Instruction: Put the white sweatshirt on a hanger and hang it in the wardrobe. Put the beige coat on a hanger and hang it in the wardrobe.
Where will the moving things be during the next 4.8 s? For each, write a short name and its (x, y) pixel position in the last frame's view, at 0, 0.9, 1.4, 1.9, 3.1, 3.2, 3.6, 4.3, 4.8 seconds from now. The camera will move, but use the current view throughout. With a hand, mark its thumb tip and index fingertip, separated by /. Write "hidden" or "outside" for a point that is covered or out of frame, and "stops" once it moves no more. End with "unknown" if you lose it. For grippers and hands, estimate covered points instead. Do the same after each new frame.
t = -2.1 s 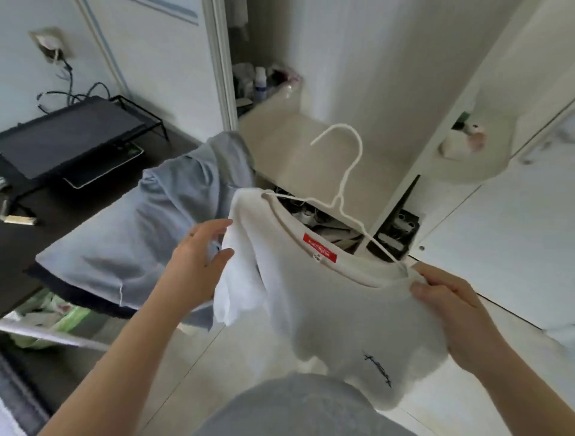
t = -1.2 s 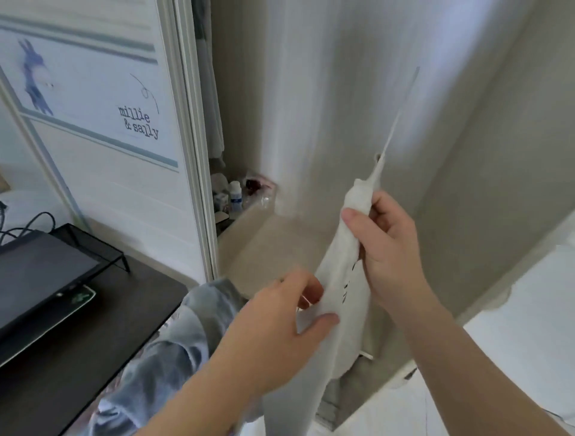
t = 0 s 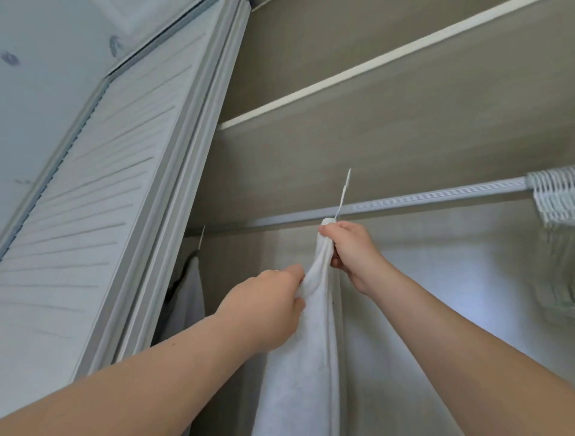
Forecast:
white sweatshirt: (304, 369) (351, 432) (308, 420) (227, 393) outside outside outside hidden hidden
white wire hanger: (337, 214) (343, 248) (312, 250) (235, 256) (218, 276) (218, 276) hidden hidden hidden
left hand: (300, 296)/(294, 294) outside/(293, 388) (229, 412)/(246, 367) (204, 388)/(221, 351) outside/(161, 428) outside unknown
right hand: (321, 233)/(325, 233) (290, 283)/(317, 274) (271, 278)/(286, 274) (242, 280)/(241, 282) (208, 335)/(210, 299) (186, 379)/(189, 322) unknown

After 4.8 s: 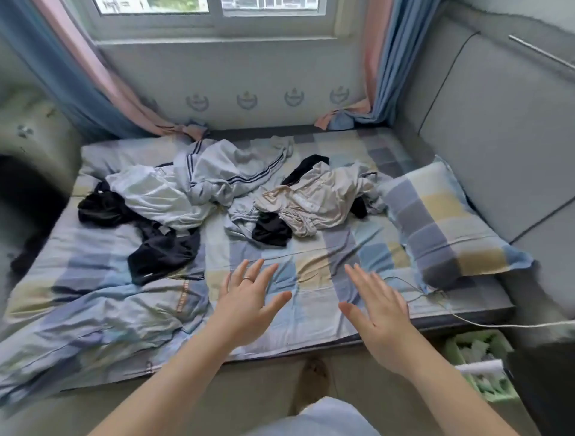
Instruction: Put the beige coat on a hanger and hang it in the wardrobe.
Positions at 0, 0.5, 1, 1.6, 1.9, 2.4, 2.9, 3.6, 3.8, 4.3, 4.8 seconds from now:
beige hooded zip coat: (316, 196) (316, 196) (316, 196) (312, 199) (310, 208) (300, 260) (301, 264) (308, 262) (306, 263) (294, 267) (271, 205)
left hand: (287, 291)/(277, 261) (290, 241)/(281, 234) (304, 228)/(302, 217) (305, 207)/(306, 204) (301, 235)/(305, 230) (278, 313)/(283, 307) (299, 291)/(291, 292) (299, 253)/(300, 249) (298, 255)/(301, 254) (288, 283)/(291, 284) (269, 216)/(260, 220)
right hand: (346, 300)/(344, 265) (323, 228)/(325, 217) (319, 225)/(323, 213) (322, 210)/(322, 206) (320, 237)/(318, 230) (303, 315)/(299, 311) (312, 289)/(313, 283) (319, 252)/(319, 249) (320, 253)/(319, 249) (317, 275)/(317, 271) (300, 187)/(298, 187)

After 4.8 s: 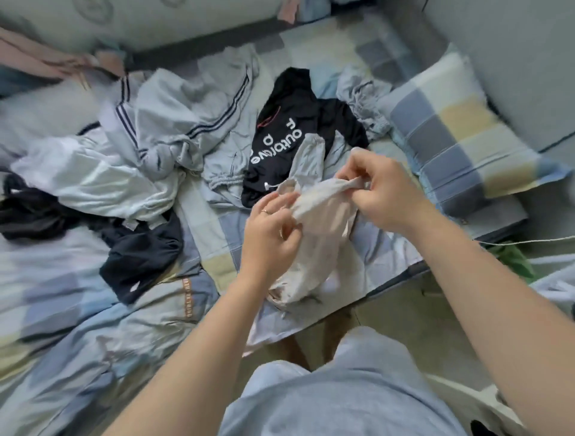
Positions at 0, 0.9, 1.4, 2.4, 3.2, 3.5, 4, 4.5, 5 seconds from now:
beige hooded zip coat: (314, 234) (130, 222) (142, 250) (199, 263) (219, 234) (237, 297) (267, 286) (234, 283) (294, 300)
right hand: (354, 189)/(348, 188) outside outside/(237, 40) (224, 51)/(225, 79) (291, 125)/(293, 145) (242, 89)/(259, 121) (275, 148)/(281, 141) (277, 219)/(291, 237) (265, 159)/(276, 190)

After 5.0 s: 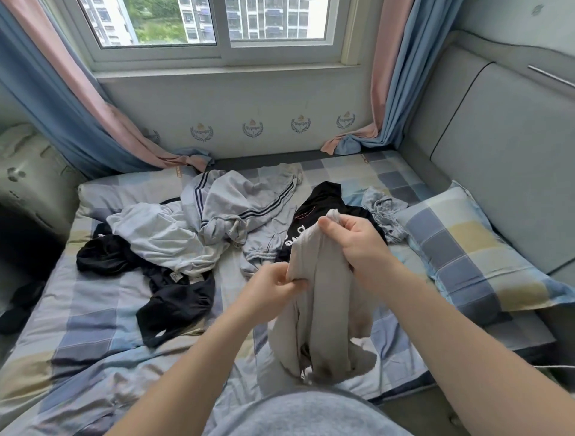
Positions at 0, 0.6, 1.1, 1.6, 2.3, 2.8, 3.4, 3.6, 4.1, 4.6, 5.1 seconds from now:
beige hooded zip coat: (323, 306) (267, 312) (249, 313) (268, 309) (291, 299) (246, 316) (283, 326) (293, 326) (290, 322) (275, 338) (268, 334)
left hand: (308, 286)/(301, 286) (254, 216)/(251, 237) (234, 206)/(240, 214) (225, 230)/(230, 229) (243, 283)/(253, 274) (262, 257)/(270, 256) (271, 277)/(281, 303) (291, 285)/(297, 308) (247, 274)/(253, 273) (230, 257)/(239, 240) (244, 252)/(258, 238)
right hand: (318, 217)/(319, 237) (296, 265)/(295, 265) (274, 310)/(270, 298) (297, 278)/(303, 289) (314, 238)/(314, 229) (268, 289)/(262, 273) (298, 269)/(283, 275) (284, 286)/(281, 283) (334, 270)/(330, 269) (328, 328)/(329, 333) (277, 293)/(273, 320)

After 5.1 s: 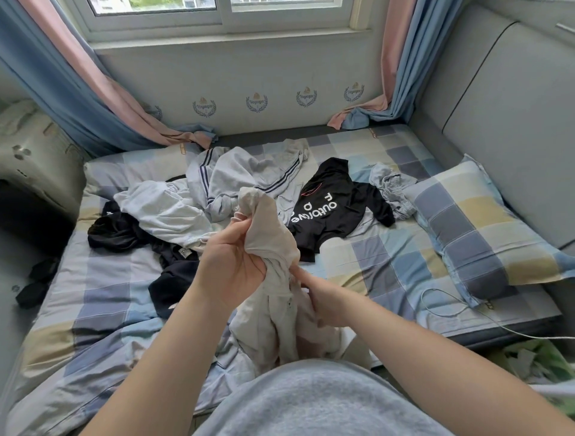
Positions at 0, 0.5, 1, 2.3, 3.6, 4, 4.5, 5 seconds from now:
beige hooded zip coat: (279, 301) (279, 304) (302, 301) (366, 416) hidden hidden hidden hidden
left hand: (255, 219)/(268, 206) (241, 231)/(253, 225) (252, 271)/(253, 262) (350, 356)/(360, 378) unknown
right hand: (287, 263)/(282, 290) (320, 284)/(309, 270) (343, 249)/(333, 253) outside unknown

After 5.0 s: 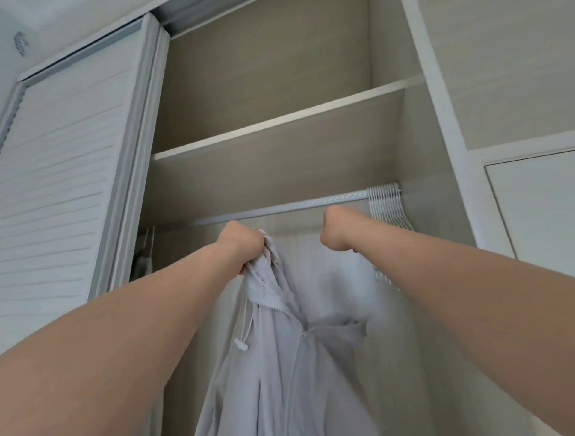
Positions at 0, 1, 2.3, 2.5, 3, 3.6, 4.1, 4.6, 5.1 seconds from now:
beige hooded zip coat: (279, 360) (278, 339) hidden hidden hidden hidden hidden hidden hidden
white wire hanger: hidden (340, 203) (433, 377) hidden hidden hidden hidden hidden hidden
left hand: (254, 239)/(253, 242) (252, 245)/(254, 245) outside unknown
right hand: (335, 233)/(336, 234) (372, 208)/(369, 200) (417, 205)/(440, 248) unknown

